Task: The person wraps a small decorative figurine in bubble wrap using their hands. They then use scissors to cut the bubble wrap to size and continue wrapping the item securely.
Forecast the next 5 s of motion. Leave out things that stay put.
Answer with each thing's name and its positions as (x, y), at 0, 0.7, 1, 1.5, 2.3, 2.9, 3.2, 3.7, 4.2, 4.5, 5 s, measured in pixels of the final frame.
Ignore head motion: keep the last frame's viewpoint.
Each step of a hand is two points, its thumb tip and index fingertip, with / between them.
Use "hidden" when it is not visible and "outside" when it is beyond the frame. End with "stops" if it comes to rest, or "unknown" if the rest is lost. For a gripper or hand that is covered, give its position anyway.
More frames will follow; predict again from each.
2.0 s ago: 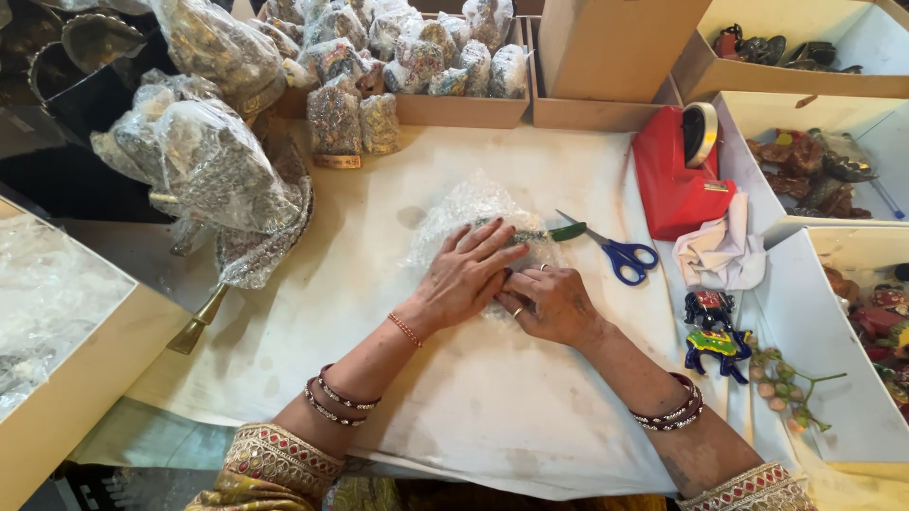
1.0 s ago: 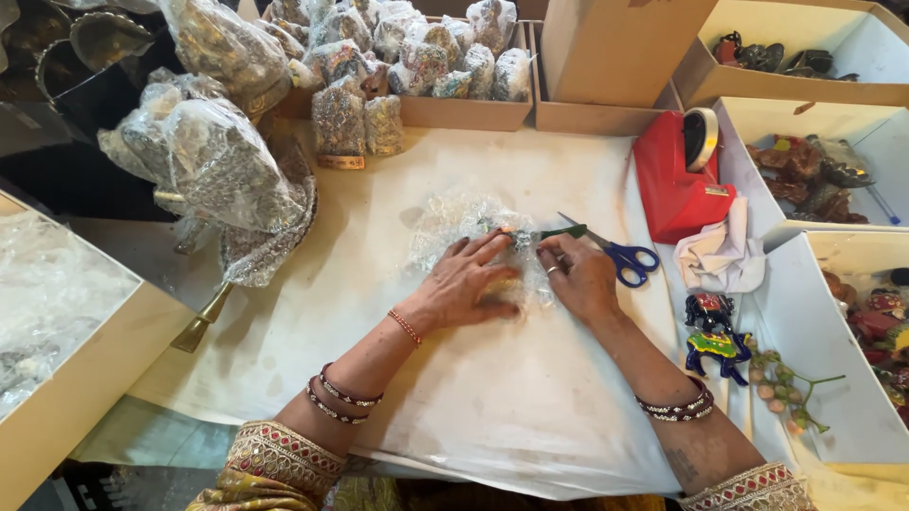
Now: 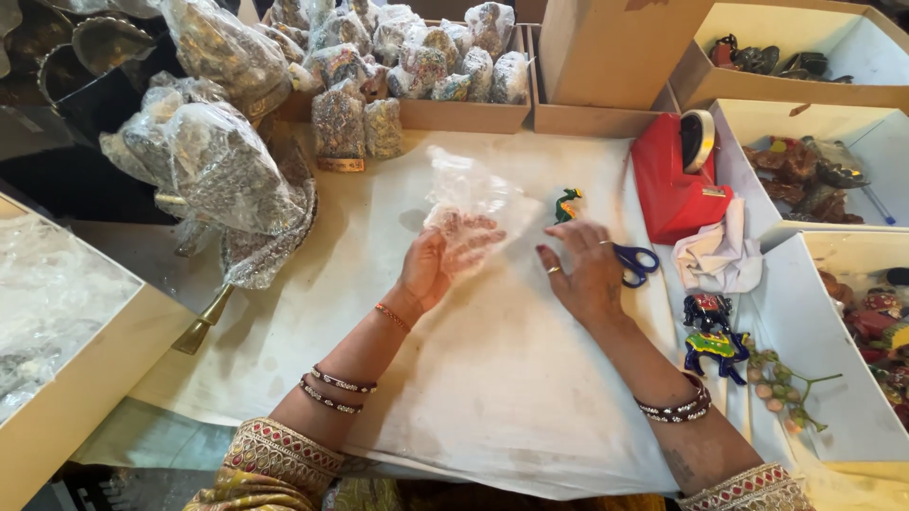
clear bubble wrap sheet: (473, 203) (524, 288) (536, 280) (481, 264) (500, 270) (488, 263) (486, 251) (494, 239) stops
green peacock figurine: (571, 214) (606, 237) stops
blue-handled scissors: (625, 255) (625, 255) (625, 255) (625, 255) (625, 255) (625, 255) (625, 255) (625, 255) (625, 255) (625, 255) (641, 246)
left hand: (449, 220)/(477, 217) (454, 219)/(505, 210) (506, 273)/(497, 215) (431, 217)/(408, 178) (468, 224)/(460, 191) (473, 282)/(466, 225) (415, 229)/(391, 202) (447, 253)/(440, 237) (393, 241)/(390, 232) (430, 230)/(431, 220) (447, 257)/(440, 247)
right hand: (545, 249)/(550, 230) (557, 235)/(564, 247) (571, 233)/(583, 247) (548, 258)/(554, 254) (557, 241)/(569, 219) (516, 282)/(519, 243) (546, 262)/(552, 234) (550, 259)/(559, 236) (549, 260)/(555, 237) (549, 260)/(556, 238) (649, 250)/(643, 242)

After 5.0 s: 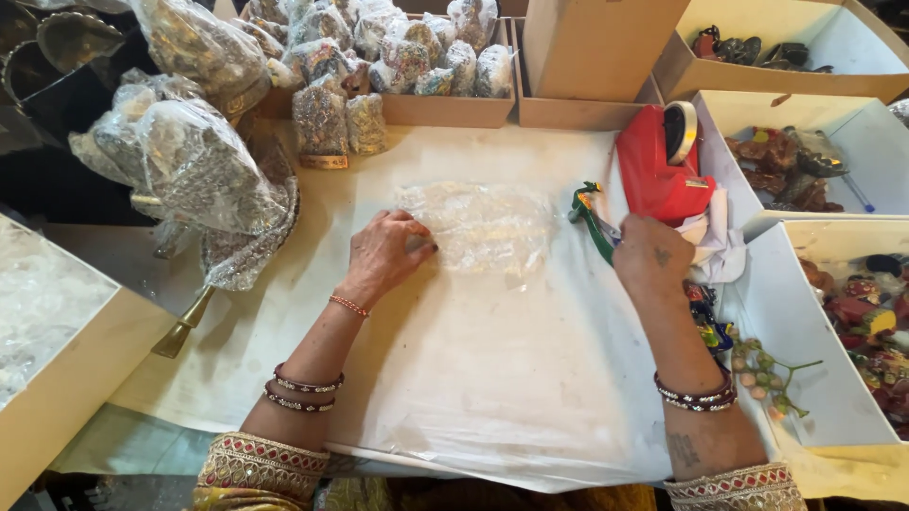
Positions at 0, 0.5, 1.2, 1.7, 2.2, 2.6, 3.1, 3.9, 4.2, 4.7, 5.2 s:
clear bubble wrap sheet: (476, 227) (474, 222) (477, 217) (477, 215) (480, 214) (478, 212) (489, 213) (490, 207) (488, 210) (488, 212) (502, 219)
blue-handled scissors: (614, 234) (618, 242) (617, 226) (527, 213) (503, 256) (502, 250) (455, 286) (439, 298) (438, 297) (445, 292) (442, 289)
left hand: (432, 252)/(426, 242) (414, 230)/(423, 221) (421, 241)/(423, 216) (431, 243)/(429, 211) (421, 244)/(422, 221) (431, 245)/(418, 246) (427, 223)/(421, 214) (444, 237)/(443, 200) (444, 236)/(441, 197) (442, 234)/(437, 190) (457, 250)/(451, 193)
right hand: (632, 240)/(626, 232) (631, 255)/(632, 235) (640, 236)/(661, 217) (565, 225)/(574, 198) (538, 273)/(548, 235) (545, 276)/(536, 255) (511, 293)/(489, 294) (507, 292)/(484, 305) (505, 298)/(485, 306) (501, 299)/(485, 304) (511, 284)/(487, 298)

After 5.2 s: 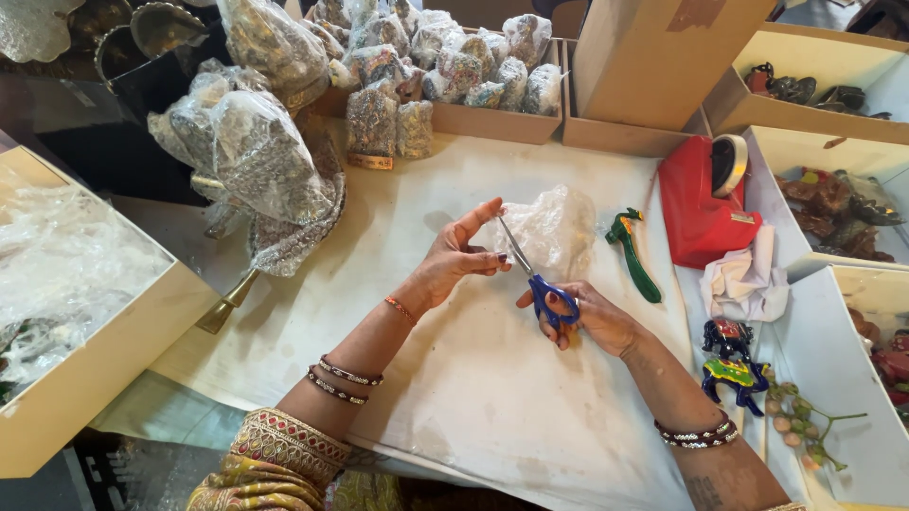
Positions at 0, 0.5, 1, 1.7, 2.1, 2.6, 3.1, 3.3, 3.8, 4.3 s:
clear bubble wrap sheet: (547, 231) (548, 231) (548, 230) (547, 231) (546, 229) (545, 229) (545, 230) (541, 231) (531, 232) (521, 229)
left hand: (500, 257)/(498, 201) (500, 260)/(498, 201) (502, 260)/(500, 201) (502, 269)/(494, 191) (504, 280)/(501, 202) (505, 286)/(517, 217) (503, 287)/(517, 216) (507, 287)/(512, 206) (492, 240)/(484, 191) (491, 254)/(473, 180)

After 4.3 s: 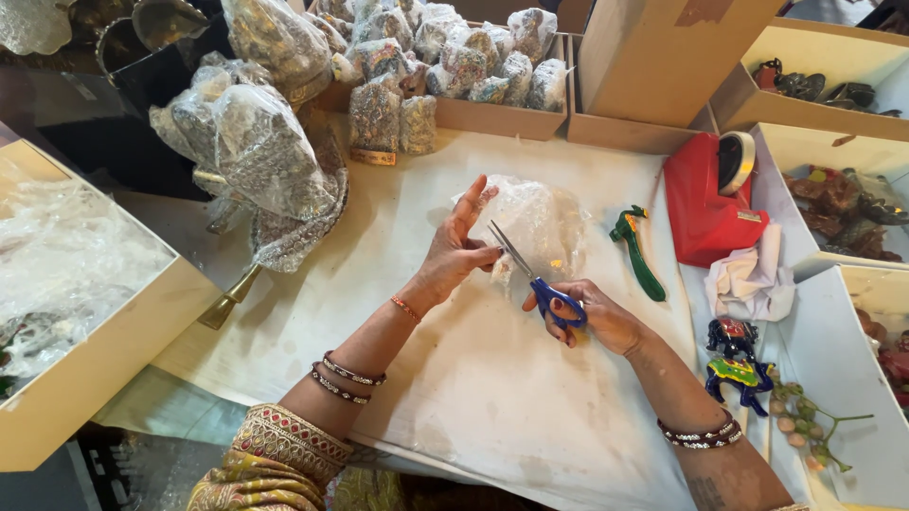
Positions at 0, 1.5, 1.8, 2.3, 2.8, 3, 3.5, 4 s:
blue-handled scissors: (538, 284) (662, 222) (673, 252) (680, 257) stops
small clear plastic scrap: hidden hidden hidden (445, 216) hidden hidden hidden (405, 215)
left hand: (498, 252)/(481, 177) (470, 240)/(455, 177) (460, 239)/(456, 181) (440, 228)/(436, 171) (411, 188)/(404, 169) (397, 175)/(393, 155) (464, 200)/(458, 174) (508, 282)/(511, 269)
right hand: (555, 302)/(529, 311) (659, 251)/(681, 238) (679, 259)/(682, 255) (564, 288)/(563, 264) (561, 285)/(563, 263) (561, 285)/(562, 263) (563, 284)/(562, 261) (575, 281)/(573, 273)

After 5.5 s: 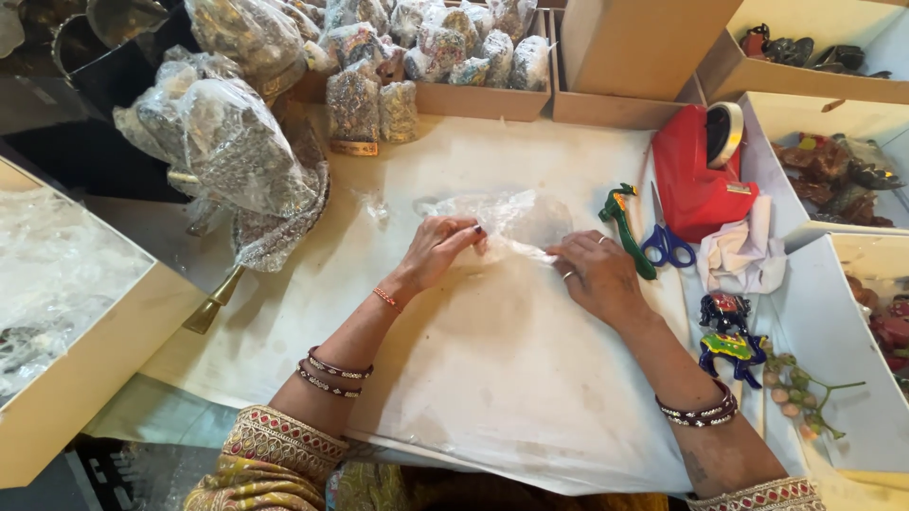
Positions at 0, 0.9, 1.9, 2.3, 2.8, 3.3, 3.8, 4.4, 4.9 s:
clear bubble wrap sheet: (497, 227) (496, 245) (484, 224) (484, 235) (498, 237) (491, 229) (484, 228) (488, 239) (483, 254)
blue-handled scissors: (663, 236) (663, 236) (663, 236) (663, 236) (660, 213) (653, 233) (645, 190) (561, 238) (542, 264)
left hand: (474, 231)/(477, 237) (495, 229)/(498, 242) (467, 207)/(473, 216) (523, 265)/(517, 245) (503, 243)/(496, 243) (492, 229)/(483, 241) (476, 216)/(478, 212) (472, 214)/(465, 211) (474, 224)/(472, 224)
right hand: (556, 267)/(551, 255) (556, 251)/(560, 243) (579, 230)/(578, 220) (540, 263)/(545, 253) (646, 229)/(658, 229) (648, 253)/(670, 240) (648, 211)/(645, 196) (567, 261)/(562, 234) (553, 296)/(540, 268)

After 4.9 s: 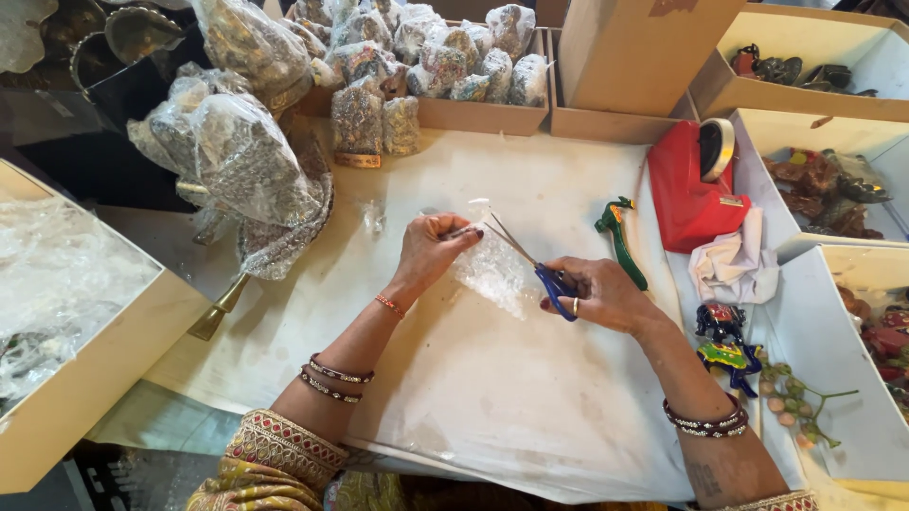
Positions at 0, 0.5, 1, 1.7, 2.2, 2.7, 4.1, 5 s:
clear bubble wrap sheet: (486, 263) (477, 274) (476, 274) (485, 270) (488, 237) (484, 226) (466, 225) (471, 235)
blue-handled scissors: (544, 273) (549, 271) (537, 284) (534, 283) (551, 261) (553, 255) (538, 270) (531, 274)
left hand: (477, 233)/(474, 233) (474, 237)/(469, 245) (475, 245)/(475, 247) (478, 251)/(475, 258) (464, 217)/(464, 219) (444, 210)/(443, 193) (468, 222)/(454, 186) (476, 231)/(459, 184)
right hand: (554, 304)/(542, 276) (566, 299)/(551, 272) (559, 315)/(536, 288) (554, 311)/(532, 285) (560, 292)/(546, 269) (553, 286)/(544, 256) (537, 302)/(545, 266) (545, 305)/(534, 269)

